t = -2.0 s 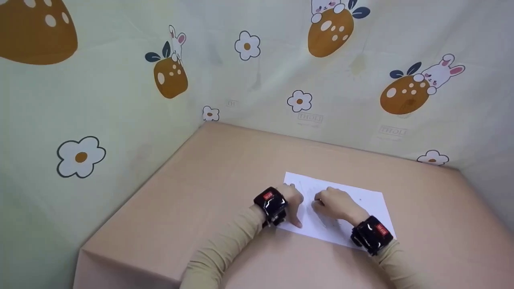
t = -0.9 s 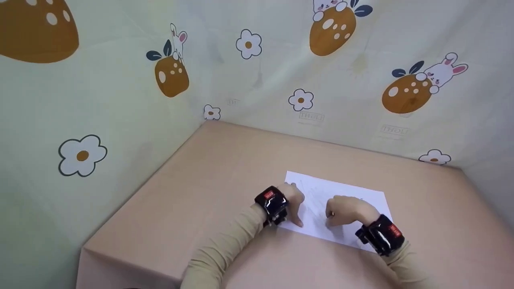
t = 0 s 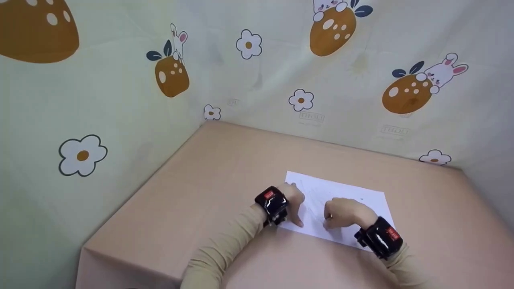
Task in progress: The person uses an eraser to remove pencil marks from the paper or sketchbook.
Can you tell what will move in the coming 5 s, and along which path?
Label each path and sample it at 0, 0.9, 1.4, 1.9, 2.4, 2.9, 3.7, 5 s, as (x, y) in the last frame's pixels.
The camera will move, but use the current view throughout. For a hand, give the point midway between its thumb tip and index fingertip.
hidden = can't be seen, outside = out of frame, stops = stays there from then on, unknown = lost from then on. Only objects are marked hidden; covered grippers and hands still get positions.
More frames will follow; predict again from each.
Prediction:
small eraser: (328, 218) (328, 217) (327, 215) (326, 214) (323, 210) (327, 213) (329, 207) (306, 199)
right hand: (327, 225) (326, 224) (325, 222) (323, 220) (322, 219) (329, 225) (324, 217) (311, 208)

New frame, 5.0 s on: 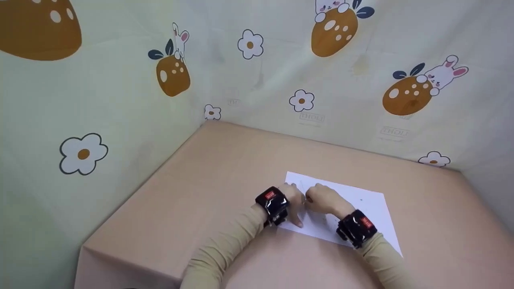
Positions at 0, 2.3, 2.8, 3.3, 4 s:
small eraser: (307, 200) (310, 201) (307, 200) (307, 201) (315, 216)
right hand: (311, 209) (310, 211) (310, 211) (308, 214) (319, 222)

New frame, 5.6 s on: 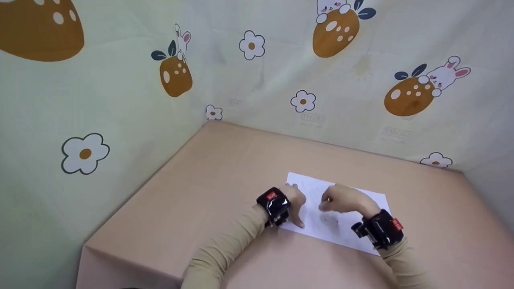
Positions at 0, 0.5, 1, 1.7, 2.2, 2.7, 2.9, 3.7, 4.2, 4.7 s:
small eraser: (326, 201) (336, 188) (328, 194) (333, 205) (337, 208) (336, 205) (335, 203) (343, 213) (344, 213) (342, 206)
right hand: (321, 213) (330, 195) (324, 200) (332, 212) (341, 214) unknown

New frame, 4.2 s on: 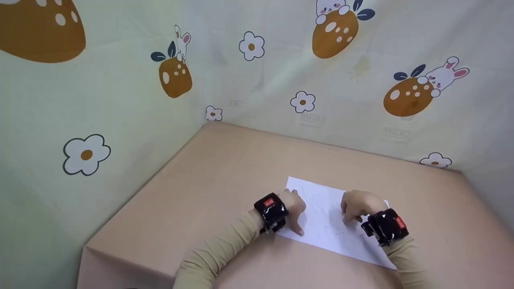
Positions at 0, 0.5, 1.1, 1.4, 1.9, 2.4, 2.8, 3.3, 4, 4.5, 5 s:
small eraser: (344, 214) (342, 206) (322, 199) (328, 203) (326, 202) (328, 199) (330, 203) (326, 202) (328, 210) (328, 207) (324, 202)
right hand: (343, 222) (334, 213) (320, 207) (323, 210) (324, 210) (325, 209) (326, 212) (323, 214) stops

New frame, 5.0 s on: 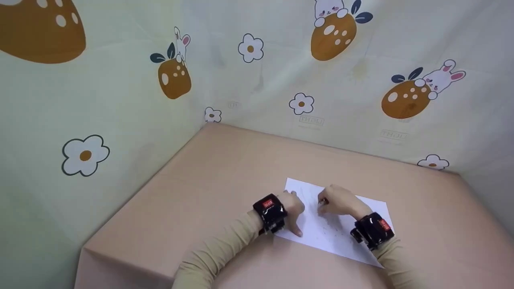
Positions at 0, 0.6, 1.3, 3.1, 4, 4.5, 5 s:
small eraser: (322, 203) (328, 207) (345, 200) hidden (337, 204) (344, 208) (344, 208)
right hand: (321, 217) (324, 214) (343, 210) unknown

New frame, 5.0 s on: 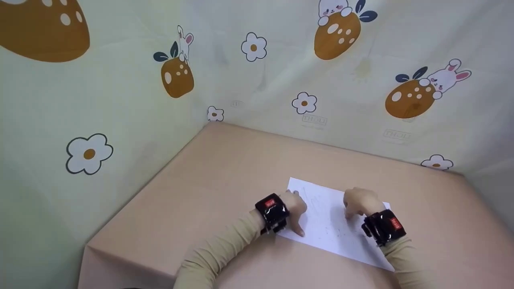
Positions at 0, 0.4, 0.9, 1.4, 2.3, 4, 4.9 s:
small eraser: (346, 208) (346, 207) (345, 200) (333, 192) (335, 206) (338, 209) (327, 192)
left hand: (298, 223) (298, 224) (296, 226) (300, 208) stops

